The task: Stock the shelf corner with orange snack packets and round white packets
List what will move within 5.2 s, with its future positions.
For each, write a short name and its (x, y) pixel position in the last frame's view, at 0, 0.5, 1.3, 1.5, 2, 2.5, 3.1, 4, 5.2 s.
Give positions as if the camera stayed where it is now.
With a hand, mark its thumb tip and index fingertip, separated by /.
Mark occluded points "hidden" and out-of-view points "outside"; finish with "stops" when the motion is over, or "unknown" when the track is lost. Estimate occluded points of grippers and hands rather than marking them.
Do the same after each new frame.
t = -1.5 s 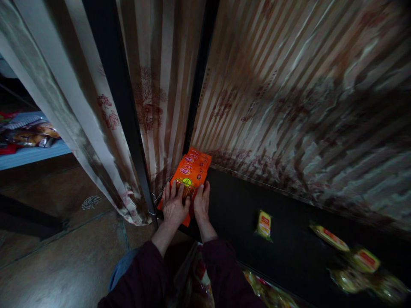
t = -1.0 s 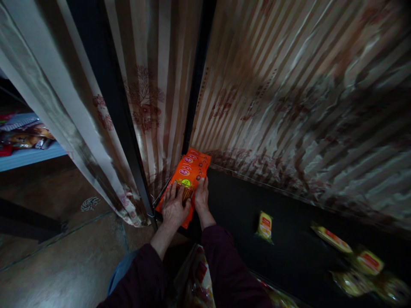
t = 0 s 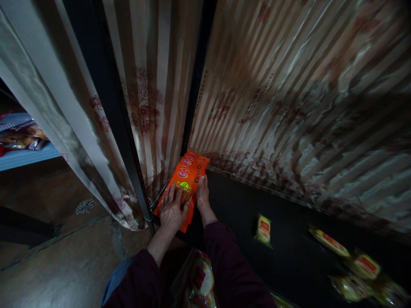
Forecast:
left hand: (184, 203)/(181, 190) (184, 203)/(181, 189) (176, 202)/(176, 190) (169, 211)/(175, 197) (178, 227)/(179, 204) (182, 216)/(182, 200) (182, 210)/(182, 196) (177, 210)/(181, 194) (176, 221)/(181, 200)
right hand: (204, 176)/(203, 174) (205, 176)/(207, 176) (200, 210)/(202, 201) (189, 221)/(196, 206) (191, 216)/(195, 204) (191, 214)/(195, 202) (191, 214)/(194, 203) (179, 183)/(181, 177) (191, 222)/(195, 210)

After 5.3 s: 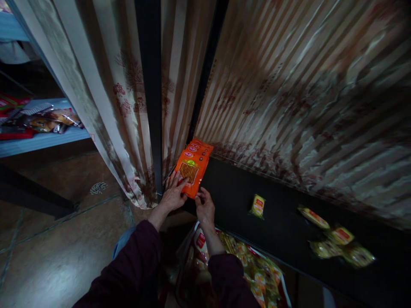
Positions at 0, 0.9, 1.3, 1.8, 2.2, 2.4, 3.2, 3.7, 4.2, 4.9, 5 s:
left hand: (184, 194)/(189, 179) (178, 190)/(187, 180) (178, 190)/(186, 185) (178, 195)/(185, 187) (184, 191)/(186, 183) (186, 191)/(185, 177) (187, 189)/(185, 178) (186, 189)/(185, 178) (186, 190)/(186, 176) (187, 187)/(184, 173) (188, 186)/(184, 173)
right hand: (197, 196)/(201, 188) (196, 187)/(195, 186) (196, 184)/(196, 185) (199, 182)/(198, 182) (201, 182)/(199, 183) (203, 182)/(200, 180) (202, 177)/(201, 178) (202, 176)/(202, 176) unknown

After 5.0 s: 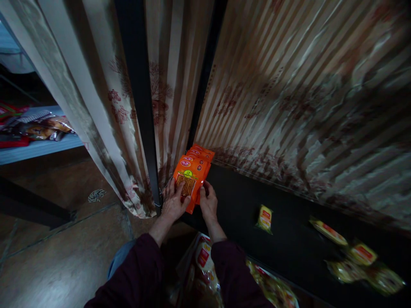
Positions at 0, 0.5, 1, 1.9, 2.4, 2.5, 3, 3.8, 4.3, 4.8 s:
right hand: (203, 187)/(204, 182) (200, 192)/(200, 188) (198, 195)/(200, 191) (199, 193)/(204, 186) (201, 193)/(202, 188) (202, 190)/(204, 184) (199, 184)/(205, 177) (190, 183)/(189, 175) (203, 205)/(205, 195) (196, 199)/(196, 192)

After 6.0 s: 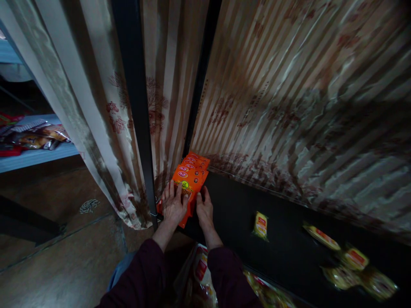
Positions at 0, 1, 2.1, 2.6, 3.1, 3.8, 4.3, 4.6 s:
left hand: (184, 195)/(180, 184) (185, 182)/(179, 172) (187, 182)/(181, 173) (187, 182)/(181, 173) (183, 184)/(180, 175) (182, 198)/(181, 186) stops
right hand: (199, 193)/(204, 186) (197, 187)/(203, 183) (204, 176)/(204, 173) (205, 177)/(206, 176) (206, 196)/(206, 192) (193, 213)/(192, 206) (192, 212)/(191, 204) (194, 208)/(196, 200)

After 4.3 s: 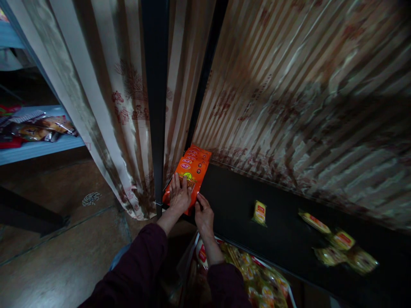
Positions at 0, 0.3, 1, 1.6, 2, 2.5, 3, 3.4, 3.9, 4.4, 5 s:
left hand: (188, 188)/(186, 177) (189, 188)/(186, 177) (190, 187)/(188, 177) (191, 186)/(188, 176) (191, 186)/(187, 176) (186, 187)/(186, 177) (195, 199)/(197, 187) (198, 217)/(201, 203) (209, 237)/(216, 218) (211, 261)/(219, 240) (219, 278)/(227, 263)
right hand: (197, 202)/(195, 194) (199, 198)/(200, 190) (202, 182)/(203, 179) (202, 183)/(204, 181) (204, 185)/(205, 183) (201, 199)/(202, 191) (198, 210)/(197, 199) (207, 223)/(202, 212) (221, 233)/(214, 222) (228, 253)/(217, 246) (255, 284)/(245, 268)

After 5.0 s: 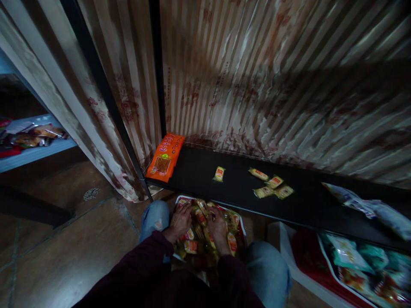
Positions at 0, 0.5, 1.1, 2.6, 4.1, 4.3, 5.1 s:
left hand: (189, 217)/(195, 208) (184, 215)/(187, 203) (186, 216)/(188, 208) (183, 217)/(183, 202) (187, 215)/(188, 206) (184, 210)/(185, 204) (186, 211)/(189, 207)
right hand: (210, 214)/(206, 208) (204, 218)/(201, 210) (206, 220)/(203, 212) (208, 223)/(204, 214) (205, 218)/(203, 213) stops

